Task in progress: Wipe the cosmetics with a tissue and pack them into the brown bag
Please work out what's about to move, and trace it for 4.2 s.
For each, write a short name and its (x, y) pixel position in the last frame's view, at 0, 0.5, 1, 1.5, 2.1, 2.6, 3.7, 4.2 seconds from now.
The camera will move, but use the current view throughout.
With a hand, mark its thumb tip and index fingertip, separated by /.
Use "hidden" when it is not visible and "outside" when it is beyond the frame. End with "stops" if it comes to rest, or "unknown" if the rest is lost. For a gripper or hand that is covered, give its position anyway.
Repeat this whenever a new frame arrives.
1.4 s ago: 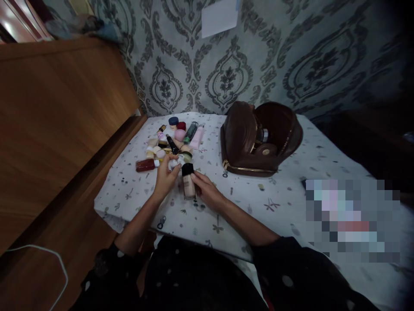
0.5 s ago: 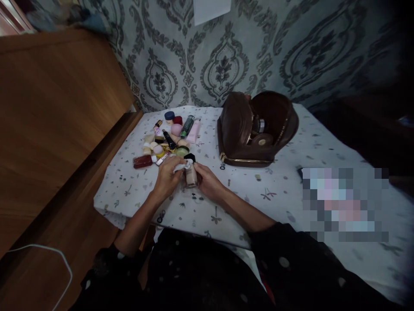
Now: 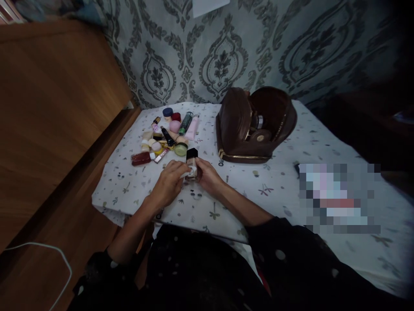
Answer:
white tissue: (190, 173) (192, 177) (182, 166) (175, 158) (198, 178) (189, 166) (203, 178) (179, 155)
left hand: (180, 175)/(193, 174) (181, 182)/(195, 180) (176, 170)/(185, 166) (178, 160)/(180, 155) (191, 182)/(202, 178) (183, 169)/(192, 165) (195, 181)/(205, 180) (179, 159)/(183, 153)

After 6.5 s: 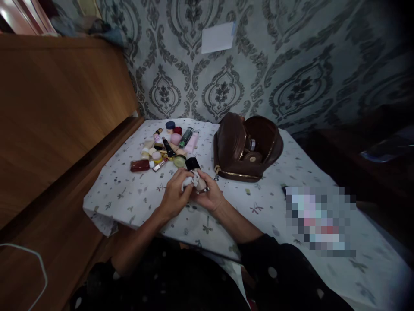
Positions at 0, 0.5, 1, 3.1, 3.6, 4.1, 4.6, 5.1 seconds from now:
white tissue: (191, 181) (184, 177) (177, 177) hidden (192, 186) (187, 187) (142, 159) (141, 162)
left hand: (192, 182)/(195, 178) (189, 178)/(189, 178) (185, 177)/(183, 176) unknown
right hand: (195, 171)/(193, 172) (195, 167)/(192, 163) (189, 174)/(190, 164) (264, 149)/(259, 140) (261, 149)/(255, 142) (225, 150)/(234, 157) (164, 178)/(165, 181) (157, 175)/(154, 171)

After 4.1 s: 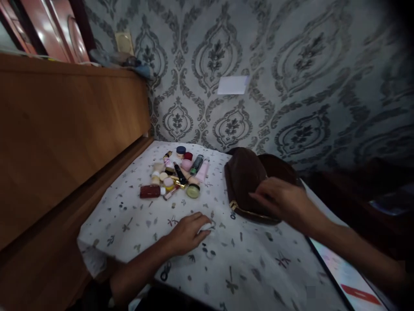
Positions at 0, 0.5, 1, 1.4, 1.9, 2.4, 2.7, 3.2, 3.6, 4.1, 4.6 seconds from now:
white tissue: (206, 227) (153, 185) (152, 188) (165, 200) (182, 213) (186, 215) (183, 215) (186, 221) (189, 218) (176, 222) (187, 217)
red-brown bottle with white cap: (152, 191) (152, 191) (157, 193) (175, 201) (190, 222) (189, 225) (189, 224) (192, 224) (193, 224) (186, 222) (194, 224)
left hand: (210, 230)/(213, 226) (153, 187)/(154, 184) (153, 196)/(153, 186) (171, 208)/(169, 195) (185, 217)/(186, 213) (186, 230)/(190, 214) (187, 221)/(184, 214) (177, 231)/(191, 223) (192, 215)/(185, 216) (182, 218)/(184, 220) (187, 223)/(190, 210)
right hand: (251, 192)/(260, 200) (180, 213)/(179, 215) (168, 205)/(164, 199) (175, 204)/(173, 197) (192, 223)/(186, 207) (185, 229)/(182, 210) (184, 229)/(182, 210) (184, 230)/(182, 211) (181, 230)/(182, 216) (185, 229)/(185, 209) (196, 225)/(194, 213)

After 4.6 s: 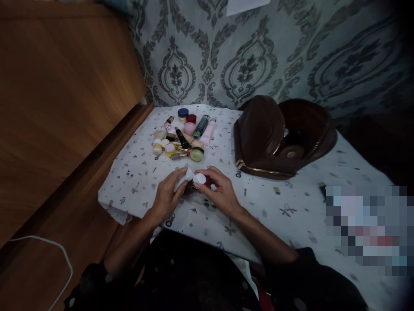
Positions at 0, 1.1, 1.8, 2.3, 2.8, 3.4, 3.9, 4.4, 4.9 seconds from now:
white tissue: (186, 177) (179, 183) (185, 181) (176, 185) (197, 179) (177, 188) (195, 180) (182, 185) (177, 182)
left hand: (186, 182)/(189, 171) (179, 186)/(183, 180) (180, 188)/(189, 182) (174, 191)/(181, 185) (192, 187)/(202, 178) (173, 196)/(183, 188) (189, 188)/(204, 180) (174, 192)/(185, 194) (174, 188)/(184, 185)
right hand: (194, 183)/(194, 173) (200, 178)/(198, 171) (202, 176)/(200, 169) (204, 175)/(199, 165) (204, 176)/(198, 167) (205, 174)/(200, 167) (204, 175)/(201, 168) (205, 172)/(202, 167) (205, 172)/(206, 170)

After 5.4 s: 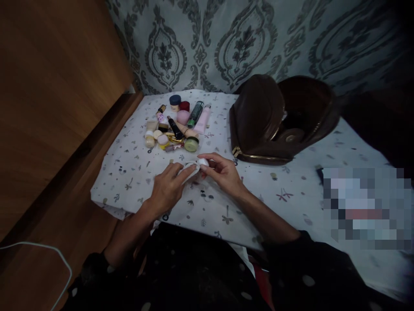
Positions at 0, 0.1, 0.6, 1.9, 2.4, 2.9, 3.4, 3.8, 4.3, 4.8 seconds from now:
white tissue: (191, 169) (188, 170) (170, 175) (183, 172) (175, 167) (191, 165) (173, 163) (178, 167) (190, 165) (177, 166)
red-brown bottle with white cap: (199, 170) (197, 167) (191, 167) (191, 165) (192, 166) (197, 168) (189, 168) (193, 169) (197, 168) (191, 168)
left hand: (182, 177)/(195, 167) (177, 178)/(191, 168) (168, 179)/(175, 168) (178, 180)/(190, 168) (172, 176)/(177, 163) (189, 171)/(195, 159) (175, 163)/(177, 168) (180, 167)/(182, 168) (186, 170)/(191, 162) (173, 173)/(180, 166)

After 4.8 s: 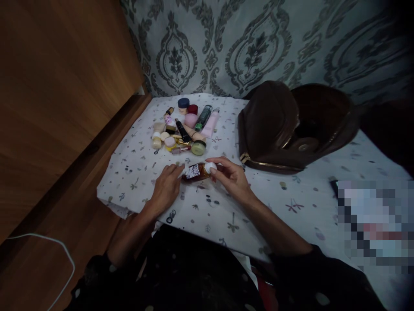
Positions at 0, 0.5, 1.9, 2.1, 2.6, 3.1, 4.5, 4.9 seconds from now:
white tissue: (183, 168) (202, 171) (186, 167) (197, 167) (191, 166) (206, 168) (185, 154) (184, 155)
red-brown bottle with white cap: (198, 172) (207, 171) (198, 169) (202, 167) (201, 166) (202, 159) (202, 165) (203, 158)
left hand: (179, 176)/(187, 169) (190, 179)/(207, 170) (176, 178)/(188, 164) (183, 178)/(198, 164) (179, 178)/(191, 163) (191, 182)/(209, 168) (189, 151)/(190, 158) (188, 150)/(193, 155)
right hand: (209, 168)/(205, 162) (209, 168)/(205, 161) (208, 169)/(205, 160) (207, 168)/(206, 161) (210, 164)/(212, 164) (214, 162)/(217, 165) stops

